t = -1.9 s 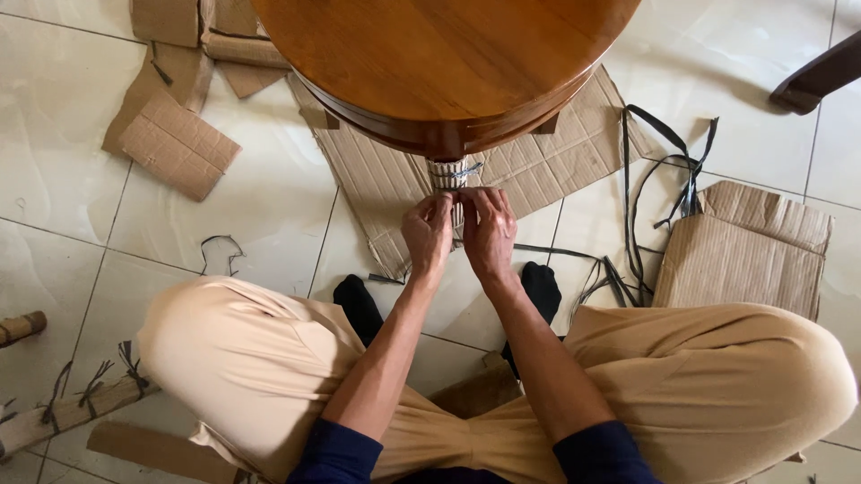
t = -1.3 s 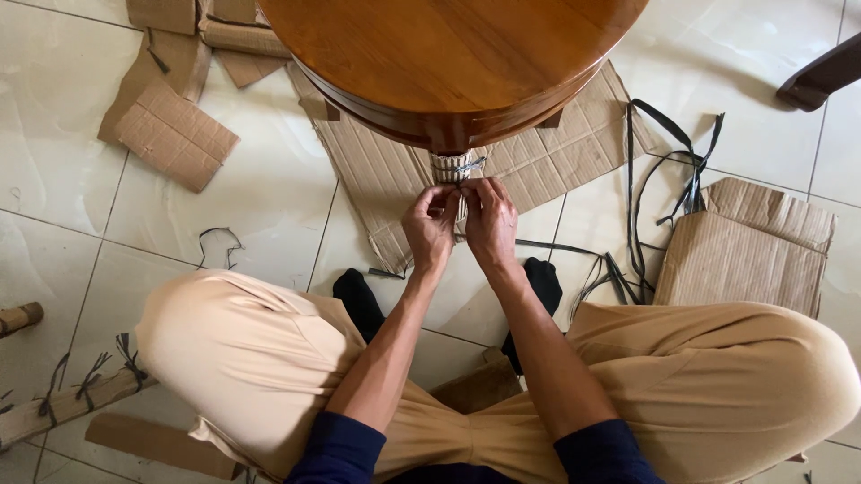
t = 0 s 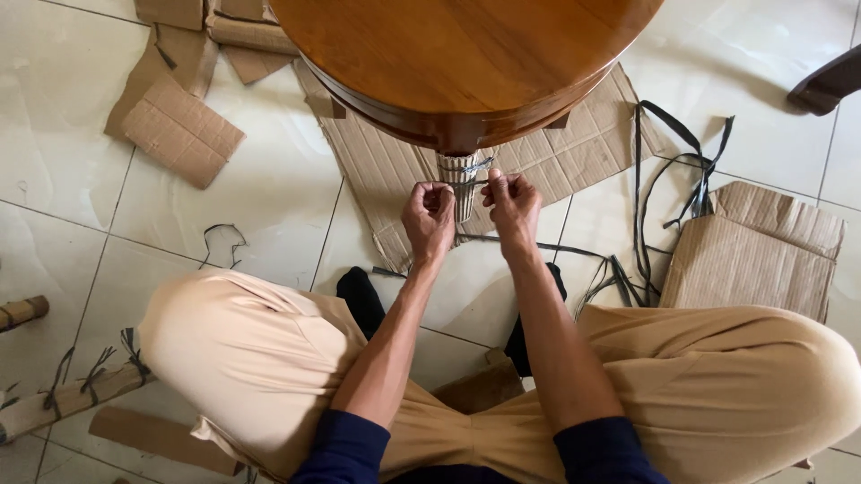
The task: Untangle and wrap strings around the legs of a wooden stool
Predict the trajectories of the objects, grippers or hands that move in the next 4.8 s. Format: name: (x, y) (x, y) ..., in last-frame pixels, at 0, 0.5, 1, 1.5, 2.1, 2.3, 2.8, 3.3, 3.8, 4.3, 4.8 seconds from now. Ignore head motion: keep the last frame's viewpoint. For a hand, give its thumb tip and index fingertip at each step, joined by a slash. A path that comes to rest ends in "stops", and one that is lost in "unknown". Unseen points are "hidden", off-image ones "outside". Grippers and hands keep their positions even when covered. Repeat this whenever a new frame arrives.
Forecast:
short black plastic string: (467, 184) (472, 184) (479, 170) stops
short black plastic string: hidden hidden hidden hidden hidden hidden (261, 356) (183, 353) (325, 272) (456, 223) (464, 199)
left hand: (450, 190)/(447, 189) (443, 199)/(439, 195) (447, 203)/(442, 199) (302, 365)/(321, 342) (254, 287)/(239, 280) (253, 277)/(239, 270) (270, 360)/(262, 350) (170, 352)/(186, 349) (301, 258)/(296, 260) (427, 217)/(416, 229) (401, 199)/(397, 208)
right hand: (497, 169)/(495, 184) (524, 181)/(513, 188) (507, 195)/(503, 201) (406, 227)/(411, 233) (313, 335)/(302, 302) (324, 321)/(317, 287) (330, 321)/(331, 283) (348, 333)/(343, 296) (314, 331)/(303, 291) (466, 212)/(473, 234) (522, 207)/(529, 215)

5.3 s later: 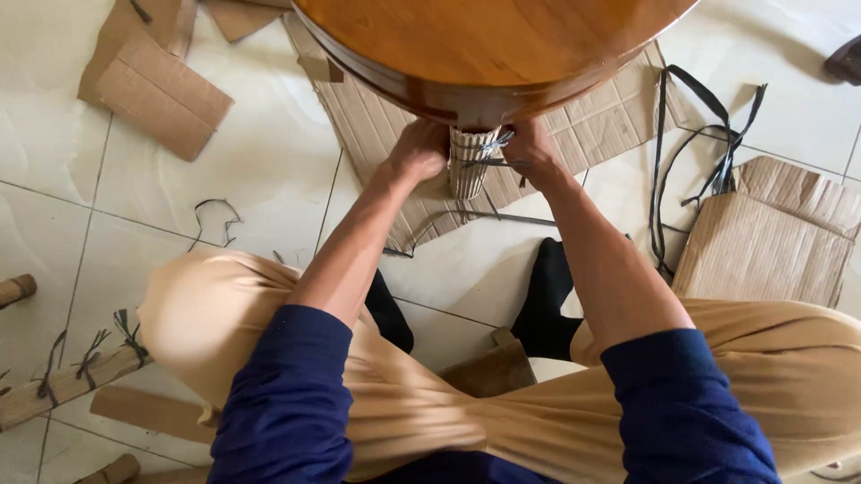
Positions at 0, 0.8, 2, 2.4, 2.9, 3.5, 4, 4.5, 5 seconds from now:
short black plastic string: (467, 169) (457, 177) (468, 191) (470, 195) (473, 193) (471, 193) (466, 196) (464, 195) (461, 191)
left hand: (457, 128)/(461, 123) (436, 167)/(440, 173) (470, 184)/(469, 188) (471, 182)/(469, 188) (474, 189)/(470, 190) (465, 178)/(462, 194) (461, 186)/(455, 200) (456, 193)/(449, 190) (437, 201)/(440, 196)
right hand: (493, 128)/(489, 137) (485, 176)/(479, 181) (476, 191)/(473, 196) (484, 192)/(478, 202) (487, 180)/(480, 194) (472, 189)/(468, 194) (468, 183)/(465, 190) (489, 179)/(489, 186) (503, 154)/(505, 155)

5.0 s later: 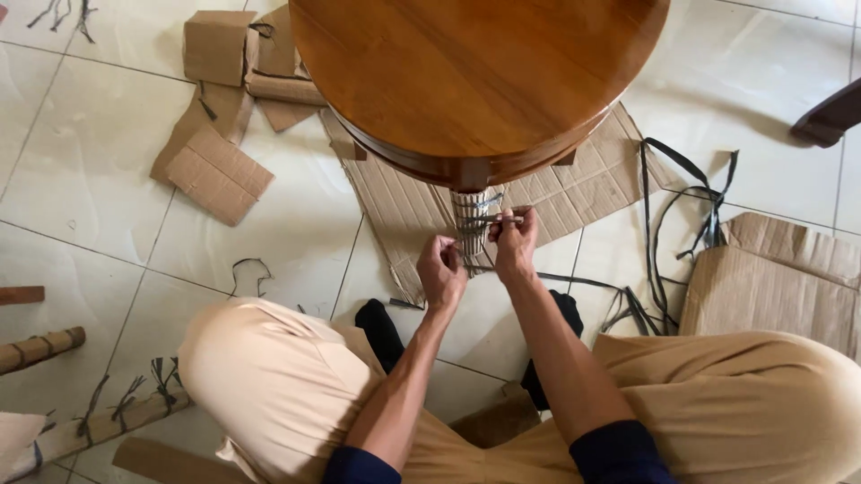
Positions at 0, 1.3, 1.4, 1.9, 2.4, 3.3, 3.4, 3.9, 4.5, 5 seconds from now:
left hand: (453, 247)/(455, 243) (457, 240)/(456, 244) (457, 240)/(456, 246) (456, 235)/(451, 243) (445, 240)/(444, 246) (459, 249)/(460, 248) (459, 253)/(460, 251) (467, 267)/(469, 262) (474, 243)/(479, 247) (478, 234)/(481, 240)
right hand: (509, 208)/(511, 209) (487, 225)/(487, 232) (483, 226)/(484, 232) (475, 223)/(477, 228) (488, 223)/(489, 221) (495, 241)/(489, 240) (494, 241)/(486, 240) (467, 249)/(465, 257) (482, 249)/(477, 261) (490, 244)/(490, 254)

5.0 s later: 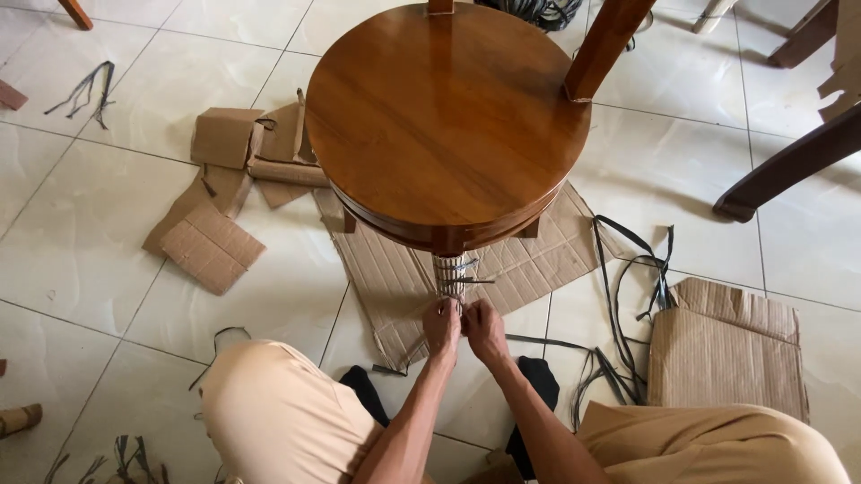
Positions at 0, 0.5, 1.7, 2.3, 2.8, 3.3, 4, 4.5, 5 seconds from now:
left hand: (456, 301)/(459, 307) (451, 303)/(447, 316) (458, 310)/(456, 314) (455, 301)/(453, 311) (450, 303)/(453, 299) (458, 301)/(457, 306) (430, 305)/(432, 308) (421, 308)/(424, 314) (421, 306)/(422, 313)
right hand: (467, 310)/(466, 319) (466, 314)/(463, 315) (462, 310)/(464, 310) (478, 296)/(475, 303) (450, 295)/(459, 298) (478, 287)/(474, 291) (489, 297)/(485, 298) (490, 287)/(489, 288) (490, 272)/(487, 275)

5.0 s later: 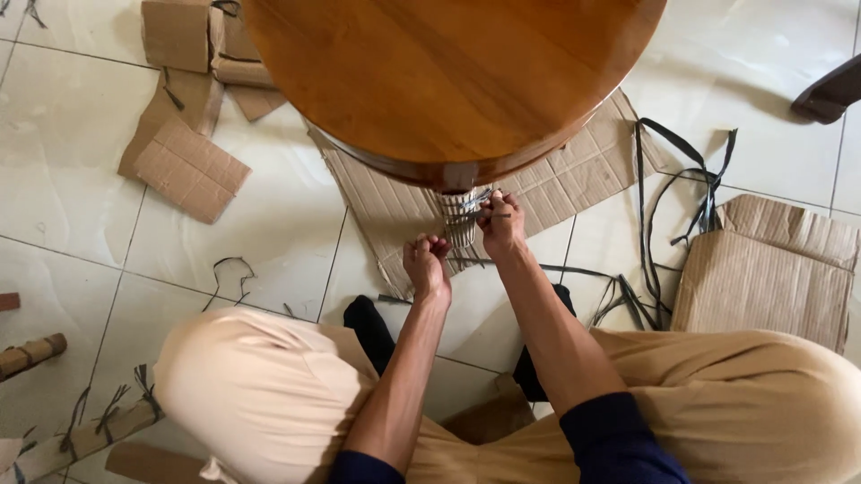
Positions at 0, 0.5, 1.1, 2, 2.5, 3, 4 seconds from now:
left hand: (423, 234)/(424, 241) (461, 226)/(452, 229) (457, 230)/(452, 230) (458, 218)/(455, 219) stops
right hand: (499, 192)/(496, 196) (487, 188)/(487, 187) (491, 209)/(496, 192) (465, 223)/(461, 233) (464, 226)/(466, 239) (474, 217)/(469, 227) (471, 213)/(467, 218)

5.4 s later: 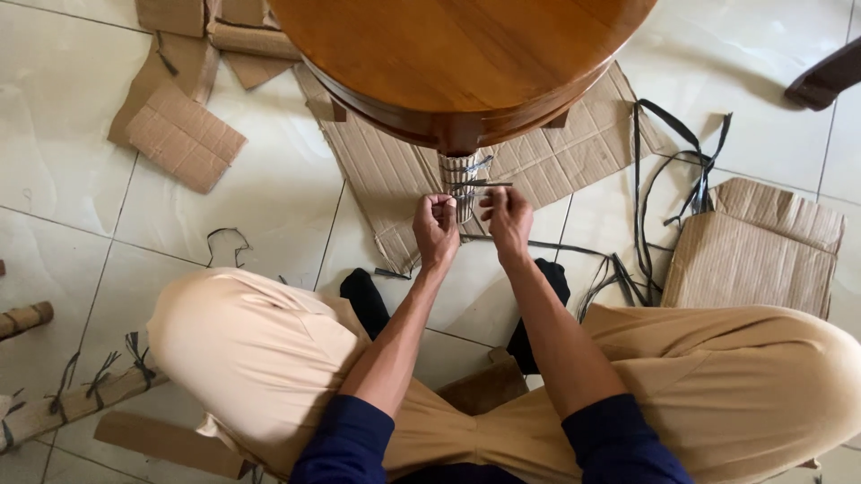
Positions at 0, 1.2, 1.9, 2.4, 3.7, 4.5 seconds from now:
short black plastic string: (464, 200) hidden (498, 184) stops
thin black plastic string: hidden (305, 354) (328, 342) (345, 334) (443, 265) (503, 231)
left hand: (454, 201)/(450, 200) (308, 353)/(303, 349) (312, 289)/(322, 287) (348, 330)/(345, 329) (425, 275)/(438, 270) (471, 215)/(470, 221)
right hand: (499, 188)/(488, 195) (348, 281)/(344, 241) (388, 221)/(390, 233) (399, 253)/(413, 278) (456, 258)/(440, 271) (536, 222)/(531, 226)

